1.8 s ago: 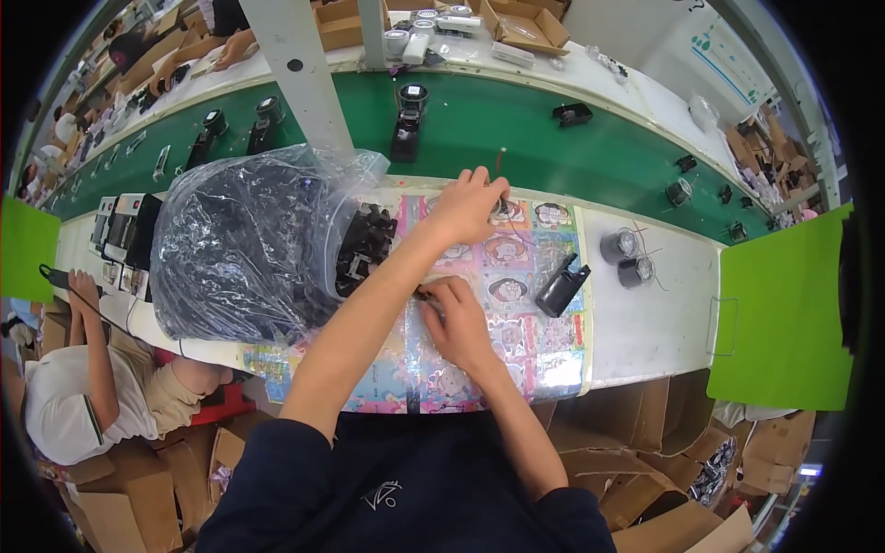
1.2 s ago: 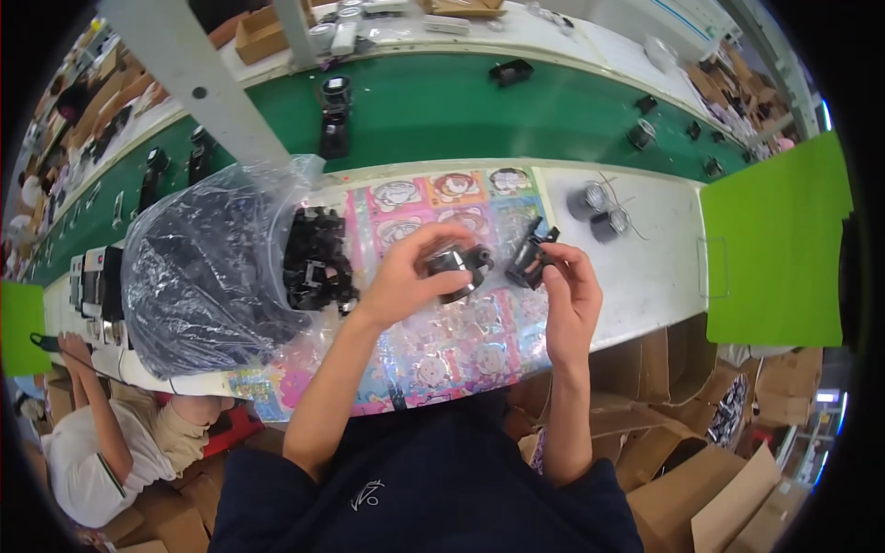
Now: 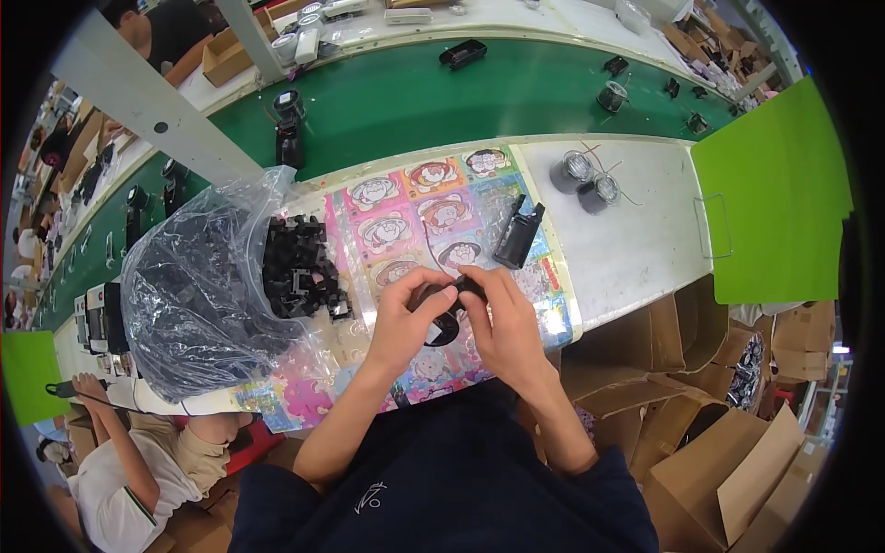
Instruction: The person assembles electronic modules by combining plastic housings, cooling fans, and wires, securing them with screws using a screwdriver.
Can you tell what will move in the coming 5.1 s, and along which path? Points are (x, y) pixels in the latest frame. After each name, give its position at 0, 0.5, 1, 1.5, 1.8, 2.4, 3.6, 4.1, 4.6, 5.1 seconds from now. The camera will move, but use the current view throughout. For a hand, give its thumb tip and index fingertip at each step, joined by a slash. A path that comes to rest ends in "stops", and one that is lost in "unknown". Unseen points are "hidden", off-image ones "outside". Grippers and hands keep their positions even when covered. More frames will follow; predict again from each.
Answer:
round black fan with wires: (440, 319) (518, 311) (556, 290) (557, 288) (532, 289) (519, 259) (357, 84) (341, 87) (323, 91) (323, 91)
black plastic handle housing: (519, 234) (519, 234) (490, 213) (466, 280) (458, 290) (458, 275) (348, 129) (333, 130) (314, 133) (314, 133)
small black hinge bracket: (469, 288) (545, 283) (535, 266) (510, 287) (487, 292) (486, 269) hidden hidden hidden hidden
black plastic handle housing: (463, 54) (463, 54) (463, 54) (463, 54) (463, 54) (463, 54) (463, 54) (463, 54) (442, 56) (474, 213)
left hand: (451, 290)/(452, 283) (518, 265)/(507, 247) (493, 232)/(479, 186) (463, 309)/(484, 254) (473, 317)/(479, 271) (475, 280)/(479, 250) (350, 98)/(336, 105) (366, 61)/(355, 46) (433, 86)/(418, 57) (474, 240)/(467, 203)
right hand: (464, 296)/(465, 268) (554, 280)/(544, 268) (533, 298)/(556, 263) (529, 310)/(533, 269) (521, 311)/(501, 270) (517, 280)/(514, 221) (516, 255)/(519, 241) (517, 255)/(519, 242) (513, 254)/(515, 241) (465, 258)/(467, 249)

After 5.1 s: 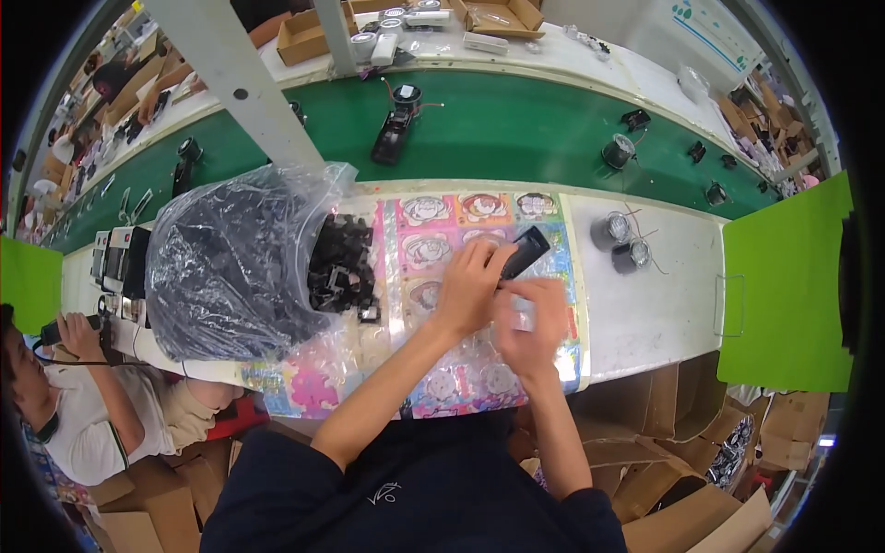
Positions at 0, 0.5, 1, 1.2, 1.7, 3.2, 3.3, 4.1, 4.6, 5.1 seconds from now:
round black fan with wires: (610, 231) (610, 231) (610, 231) (610, 231) (619, 225) (469, 355) (469, 359) (556, 338) (585, 354) (578, 358)
black plastic handle housing: (520, 254) (485, 279) (492, 270) (492, 270) (505, 269) (503, 266) (503, 266) (513, 281) (520, 313) (516, 330)
small black hinge bracket: hidden hidden (383, 286) (411, 286) hidden (509, 350) (509, 353) (576, 321) (563, 335) (550, 341)
left hand: (509, 278)/(512, 243) (490, 339)/(489, 283) (474, 319)/(501, 282) (485, 320)/(495, 281) (500, 306)/(517, 263) (490, 358)/(496, 327) (487, 353)/(493, 335) (493, 292)/(531, 270) (504, 325)/(534, 298) (501, 354)/(510, 325)
right hand: (502, 294)/(506, 286) (382, 301)/(384, 287) (387, 310)/(383, 294) (418, 301)/(409, 269) (597, 222)/(621, 190) (502, 361)/(509, 330) (498, 367)/(506, 336) (531, 350)/(567, 316) (571, 370)/(595, 327) (560, 374)/(577, 326)

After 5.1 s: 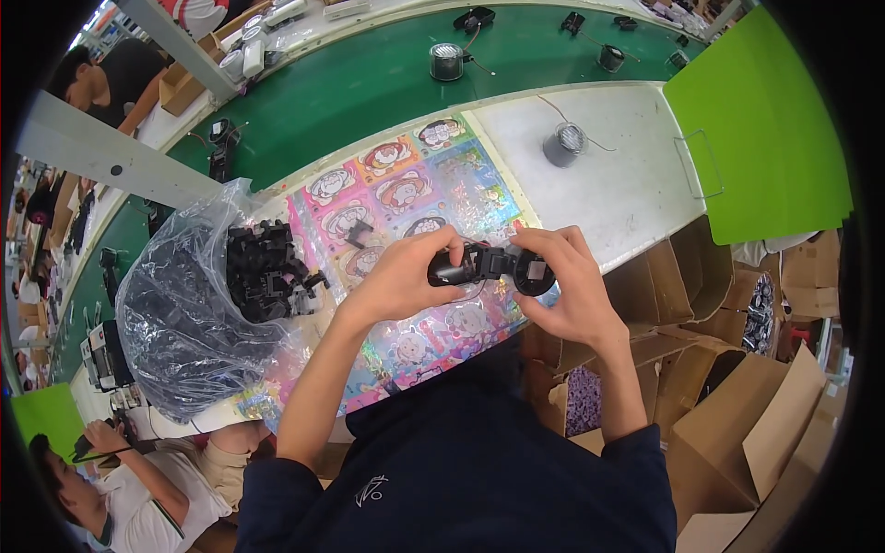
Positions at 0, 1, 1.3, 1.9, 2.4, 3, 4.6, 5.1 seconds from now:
round black fan with wires: (534, 270) (503, 235) (503, 235) (503, 235) (503, 235) (503, 235) (451, 278) (431, 187)
black plastic handle housing: (455, 265) (415, 294) (413, 307) (398, 308) (405, 310) (412, 311) (398, 294) (376, 223)
small black hinge bracket: (495, 263) (471, 244) (471, 244) (471, 244) (471, 244) (471, 244) (423, 287) (415, 208)
left hand: (457, 295)/(452, 262) (416, 321)/(430, 256) (413, 333)/(425, 268) (414, 325)/(394, 274) (419, 326)/(400, 281) (428, 327)/(405, 295) (424, 312)/(424, 273) (410, 223)/(401, 189)
right hand: (526, 293)/(520, 236) (431, 322)/(418, 309) (442, 331)/(435, 321) (434, 300)/(435, 286) (434, 297)/(434, 286) (434, 306)/(433, 294) (476, 296)/(428, 254) (472, 223)/(471, 160)

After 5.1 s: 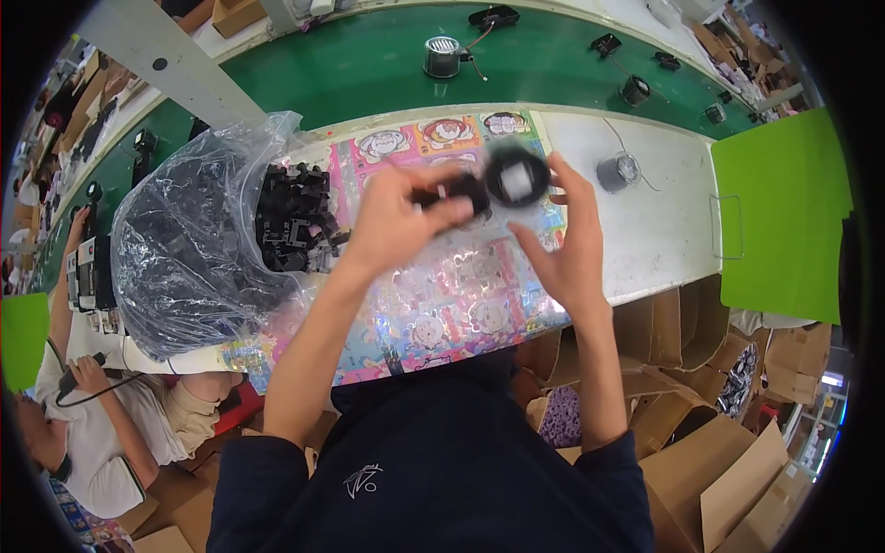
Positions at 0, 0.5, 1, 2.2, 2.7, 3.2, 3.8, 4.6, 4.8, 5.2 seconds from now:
round black fan with wires: (516, 178) (374, 17) (314, 32) stops
black plastic handle housing: (445, 198) (358, 57) (301, 74) stops
round black fan with wires: (442, 57) (442, 57) (442, 57) (456, 231) (464, 273) (457, 289) (527, 215) (524, 219) (525, 211) (556, 233)
black plastic handle housing: (494, 18) (494, 18) (494, 18) (494, 18) (494, 18) (494, 18) (494, 18) (486, 30) (486, 105) (474, 196)
small black hinge bracket: (403, 200) (403, 200) (403, 200) (546, 233) (497, 245) (492, 266) (520, 235) (548, 204) (542, 205) (530, 209)
left hand: (465, 206)/(463, 169) (361, 51)/(354, 55) (318, 49)/(299, 48) (447, 173)/(479, 190) (465, 224)/(478, 233) (477, 264)/(475, 257) (457, 61)/(448, 51) (453, 71)/(425, 35) (448, 156)/(433, 112) (445, 251)/(446, 195)
right hand: (524, 223)/(547, 163) (522, 218)/(531, 196) (520, 218)/(526, 201) (528, 244)/(534, 212) (490, 252)/(500, 225) (486, 273)/(486, 252) (556, 191)/(548, 195) (559, 193)/(566, 190) (515, 215)/(546, 192) (552, 259)/(539, 217)

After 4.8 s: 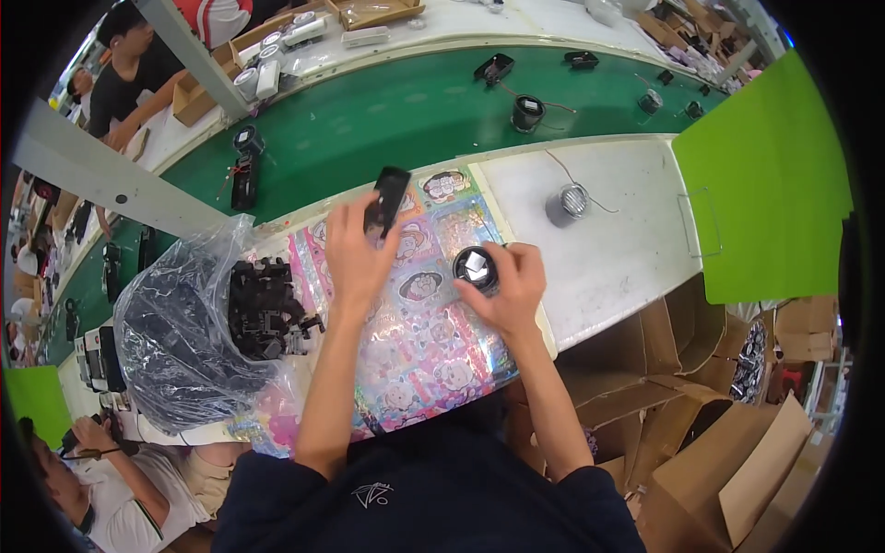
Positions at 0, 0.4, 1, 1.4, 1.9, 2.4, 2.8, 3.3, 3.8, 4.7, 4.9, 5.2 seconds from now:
round black fan with wires: (476, 267) (507, 282) (499, 308) (479, 315) (478, 297) (374, 103) (327, 114) stops
black plastic handle housing: (386, 202) (390, 279) (431, 312) (424, 320) (419, 306) (358, 144) (318, 159) stops
small black hinge bracket: (493, 257) (481, 263) (463, 300) (445, 314) (451, 294) hidden hidden hidden hidden hidden hidden hidden
round black fan with wires: (527, 113) (527, 113) (527, 113) (527, 113) (527, 113) (527, 113) (527, 113) (527, 113) (527, 113) (527, 113) (527, 113) (453, 120)
black plastic handle housing: (494, 68) (494, 68) (494, 68) (494, 68) (494, 68) (494, 68) (494, 68) (459, 61) (407, 113) (385, 270) stops
small black hinge bracket: hidden hidden hidden hidden hidden hidden hidden hidden hidden (354, 283) (489, 258) (500, 270)
small black hinge bracket: hidden hidden hidden hidden hidden hidden hidden hidden hidden (308, 298) (322, 254) (349, 181)
left hand: (395, 228)/(372, 189) (404, 319)/(393, 270) (429, 328)/(431, 287) (439, 337)/(439, 298) (437, 304)/(443, 281) (367, 126)/(360, 129) (321, 118)/(302, 121) (455, 91)/(440, 59) (416, 153)/(380, 118) (411, 315)/(389, 282) (408, 222)/(396, 206) (474, 137)/(460, 97)
right hand: (466, 273)/(492, 245) (510, 307)/(487, 271) (482, 324)/(501, 275) (482, 333)/(467, 292) (483, 305)/(470, 262) (502, 266)/(515, 241) (502, 267)/(511, 248) (498, 271)/(506, 256) (505, 264)/(514, 249) (368, 289)/(350, 267) (491, 266)/(485, 246) (504, 277)/(499, 262)

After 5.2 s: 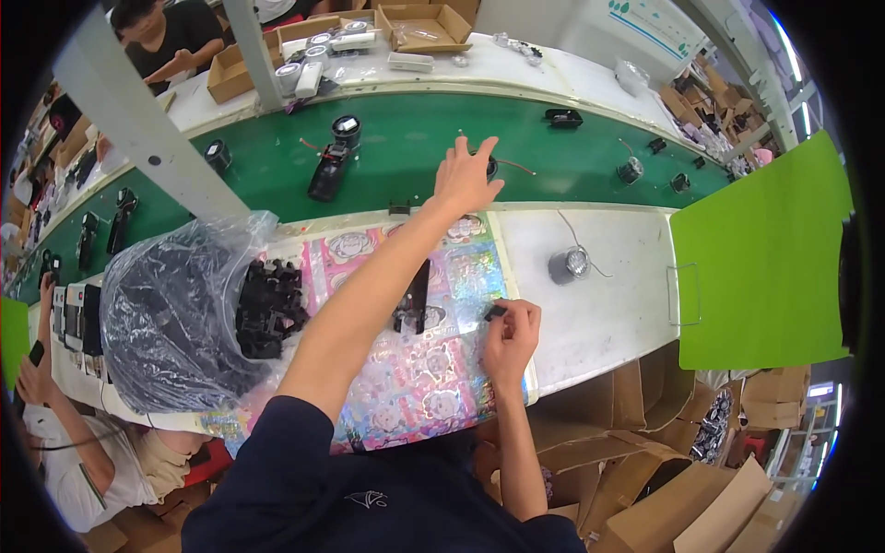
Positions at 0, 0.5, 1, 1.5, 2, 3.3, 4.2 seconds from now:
round black fan with wires: (485, 169) (445, 236) (415, 358) (412, 376) (405, 395) (494, 366) (494, 363)
black plastic handle housing: (413, 296) (413, 296) (413, 296) (413, 296) (413, 296) (415, 298) (440, 351)
small black hinge bracket: (495, 312) (501, 307) (446, 330) (447, 363) (437, 374) (471, 347) (463, 349)
left hand: (492, 184)/(487, 144) (454, 255)/(452, 213) (423, 369)/(426, 331) (434, 381)/(432, 345) (422, 377)/(426, 367) (384, 295)/(430, 278) (447, 362)/(449, 337)
right hand: (498, 319)/(496, 305) (495, 312)/(506, 303) (445, 334)/(454, 312) (442, 374)/(449, 351) (432, 385)/(437, 361) (480, 381)/(499, 339) (496, 376)/(486, 334)

